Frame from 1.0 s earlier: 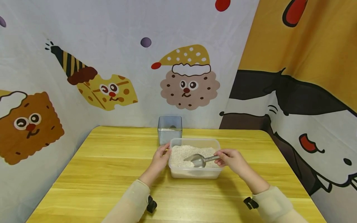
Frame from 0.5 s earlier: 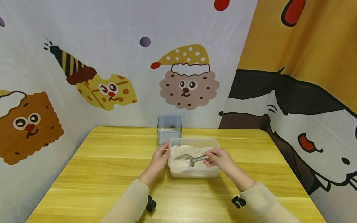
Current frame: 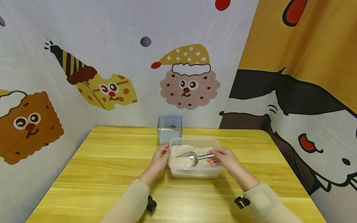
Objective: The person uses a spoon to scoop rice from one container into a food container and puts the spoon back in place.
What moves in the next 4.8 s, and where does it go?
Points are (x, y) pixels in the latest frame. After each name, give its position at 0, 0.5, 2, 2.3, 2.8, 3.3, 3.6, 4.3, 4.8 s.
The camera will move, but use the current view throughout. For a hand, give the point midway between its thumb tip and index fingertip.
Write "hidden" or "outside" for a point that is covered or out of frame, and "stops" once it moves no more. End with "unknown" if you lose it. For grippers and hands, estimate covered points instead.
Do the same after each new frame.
metal scoop: (193, 159) (197, 154) (195, 125) (193, 124) (191, 120) (188, 120) (190, 122) (201, 135) (208, 147)
right hand: (211, 153) (218, 150) (216, 125) (213, 121) (205, 116) (201, 117) (207, 119) (223, 135) (227, 146)

